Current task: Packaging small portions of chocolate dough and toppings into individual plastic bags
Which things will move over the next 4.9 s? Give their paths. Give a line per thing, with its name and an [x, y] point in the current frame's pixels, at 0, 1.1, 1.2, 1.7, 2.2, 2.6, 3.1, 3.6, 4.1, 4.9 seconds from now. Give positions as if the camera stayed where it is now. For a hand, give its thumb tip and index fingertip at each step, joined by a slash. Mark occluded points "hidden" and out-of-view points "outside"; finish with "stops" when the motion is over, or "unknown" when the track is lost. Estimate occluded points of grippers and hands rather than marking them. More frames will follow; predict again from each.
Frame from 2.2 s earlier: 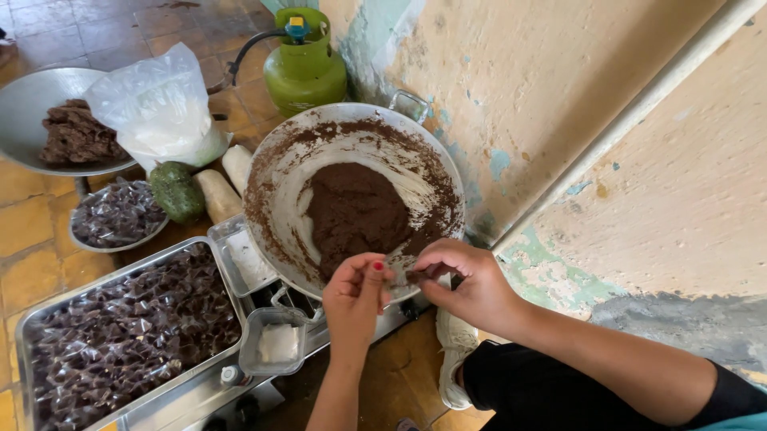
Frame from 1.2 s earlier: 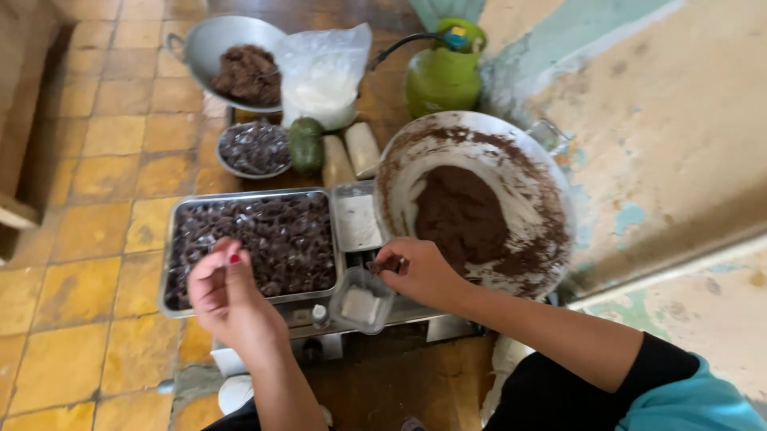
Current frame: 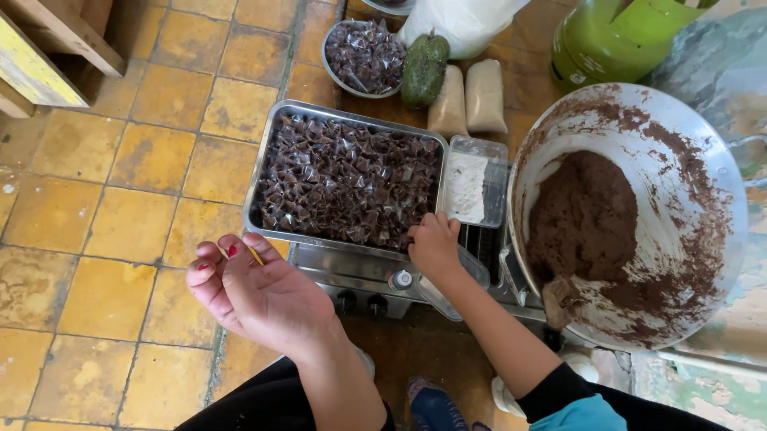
left hand: [232, 254]/[208, 268] [596, 268]/[594, 261] [626, 286]/[619, 292] [735, 415]/[740, 403] outside [724, 406]/[699, 400] [688, 341]/[695, 334] [657, 282]/[660, 272] [535, 193]/[537, 181] [428, 178]/[430, 160]
right hand: [414, 245]/[411, 238] outside/[620, 405] outside outside outside/[723, 421] [714, 420]/[729, 423] [682, 394]/[685, 375] [672, 333]/[682, 313] [569, 262]/[575, 252] [425, 292]/[432, 265]

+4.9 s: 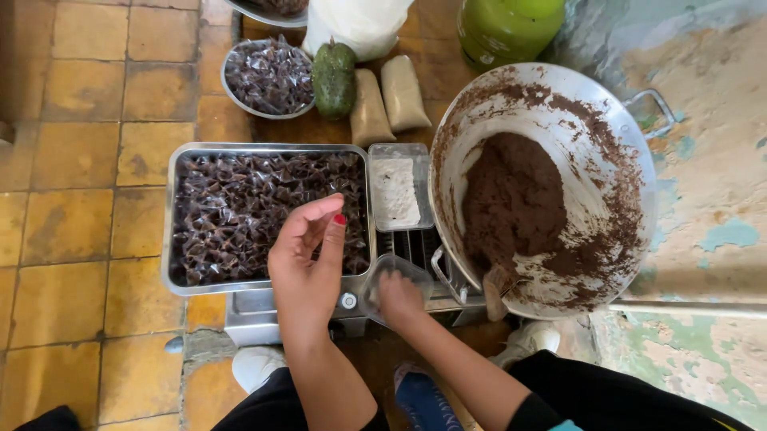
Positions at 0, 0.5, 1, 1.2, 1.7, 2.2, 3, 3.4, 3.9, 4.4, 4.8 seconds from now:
clear plastic wrapper for a chocolate dough portion: hidden hidden hidden hidden [399, 279] [399, 276] [393, 282] [391, 270] [469, 269] [510, 261] [506, 262]
left hand: [337, 222]/[334, 203] [361, 241]/[358, 219] [374, 261]/[379, 239] [376, 286]/[386, 254] [391, 275]/[389, 268] [395, 272]/[387, 269] [379, 261]/[373, 261] [378, 251]/[380, 255] [470, 276]/[464, 253] [487, 257]/[488, 249] [495, 252]/[491, 253]
right hand: [385, 309]/[386, 281] [387, 283]/[384, 283] [400, 288]/[405, 287] [408, 286]/[409, 284] [417, 282]/[416, 281] [410, 280]/[413, 271] [411, 302]/[413, 286] [400, 300]/[397, 275] [472, 267]/[469, 267] [490, 319]/[502, 300] [488, 309]/[503, 297]

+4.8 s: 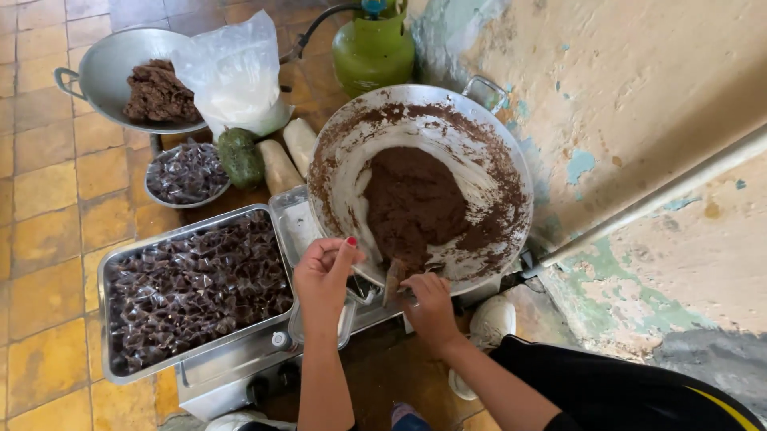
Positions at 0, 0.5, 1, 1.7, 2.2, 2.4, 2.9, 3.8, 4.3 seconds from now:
clear plastic wrapper for a chocolate dough portion: [363, 248] [371, 249] [374, 233] [392, 246] [406, 235] stops
metal spoon: [419, 275] [457, 240] [440, 248] [482, 209] [438, 240] [429, 249] [428, 247] [453, 215] [450, 222]
left hand: [347, 243]/[349, 245] [359, 245]/[364, 250] [376, 237]/[375, 220] [385, 243]/[389, 231] [386, 239]/[407, 231] [380, 237]/[402, 228] [382, 239]/[394, 243] [393, 242]/[409, 233] [401, 247]/[398, 227]
right hand: [400, 299]/[406, 283] [473, 244]/[464, 236] [447, 254]/[438, 247] [521, 187]/[506, 196] [476, 271]/[464, 261] [463, 303]/[458, 283] [462, 304]/[459, 284] [475, 260]/[469, 246] [489, 252]/[476, 242]

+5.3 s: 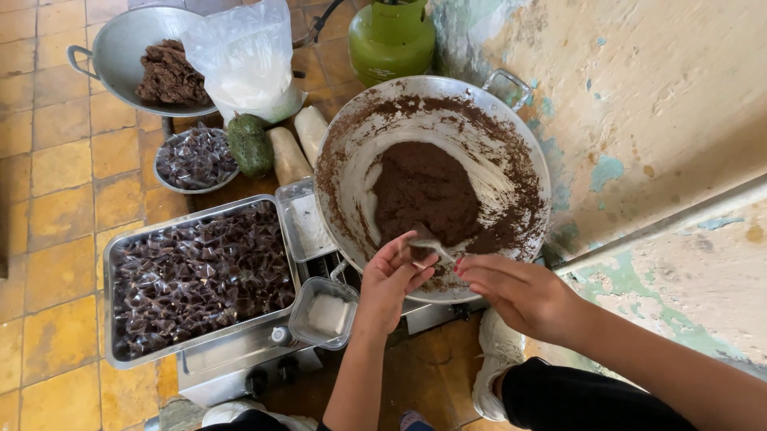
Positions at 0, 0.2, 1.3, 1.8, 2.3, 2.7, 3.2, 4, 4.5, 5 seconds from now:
clear plastic wrapper for a chocolate dough portion: [421, 244] [420, 244] [414, 242] [419, 241] [424, 244] [421, 241] [409, 245] [422, 262] [430, 284] [441, 286]
left hand: [415, 263]/[414, 235] [414, 262]/[414, 235] [420, 262]/[417, 234] [422, 263]/[421, 233] [424, 266]/[426, 239] [421, 266]/[423, 236] [397, 258]/[407, 235] [396, 267]/[417, 248] [404, 269]/[430, 253] [438, 287]/[448, 259]
right hand: [473, 288]/[465, 272] [478, 299]/[470, 284] [478, 288]/[476, 275] [479, 283]/[474, 270] [476, 292]/[471, 279] [477, 305]/[471, 290] [465, 303]/[459, 290] [440, 301]/[430, 293] [439, 290]/[444, 281] [449, 282]/[451, 271]

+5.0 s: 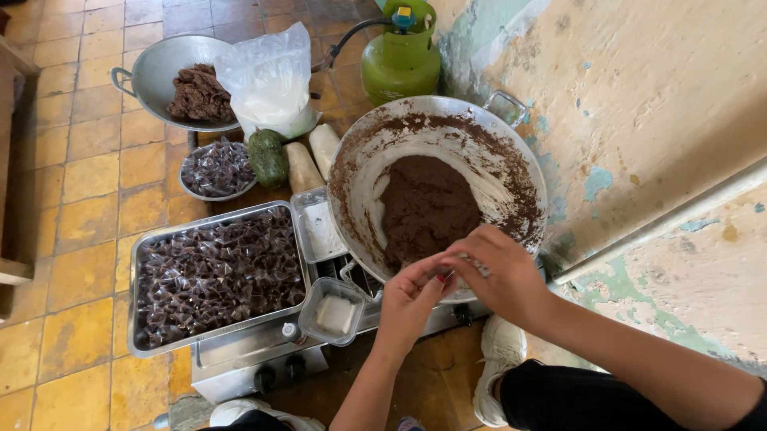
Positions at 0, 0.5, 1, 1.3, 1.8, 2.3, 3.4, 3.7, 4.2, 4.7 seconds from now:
clear plastic wrapper for a chocolate dough portion: [441, 274] [437, 271] [434, 282] [429, 289] [415, 274] [426, 274] [433, 285] [439, 284] [441, 282] [435, 279]
left hand: [439, 278]/[448, 253] [434, 284]/[426, 240] [435, 291]/[408, 237] [433, 297]/[404, 240] [396, 276]/[390, 250] [413, 286]/[403, 240] [446, 284]/[439, 263] [445, 282]/[440, 267] [441, 283]/[437, 273] [431, 275]/[429, 270]
right hand: [448, 268]/[450, 258] [454, 275]/[450, 254] [447, 282]/[434, 271] [442, 289]/[433, 276] [438, 297]/[435, 266] [436, 285]/[437, 265] [443, 296]/[438, 280] [442, 287]/[440, 279] stops

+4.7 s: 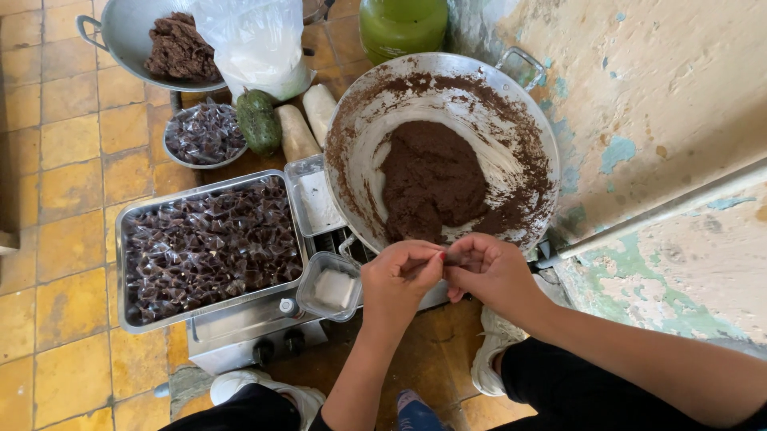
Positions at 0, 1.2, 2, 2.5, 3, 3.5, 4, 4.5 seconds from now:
left hand: [438, 257]/[436, 251] [427, 253]/[423, 252] [430, 254]/[408, 250] [426, 256]/[401, 264] [427, 256]/[407, 262] [425, 258]/[402, 272] [431, 261]/[405, 278] [432, 260]/[410, 276]
right hand: [447, 269]/[446, 260] [463, 256]/[454, 240] [460, 263]/[452, 248] [456, 261]/[454, 244] [456, 273]/[449, 253] [464, 264]/[453, 251] [460, 257]/[445, 247] [456, 260]/[442, 253]

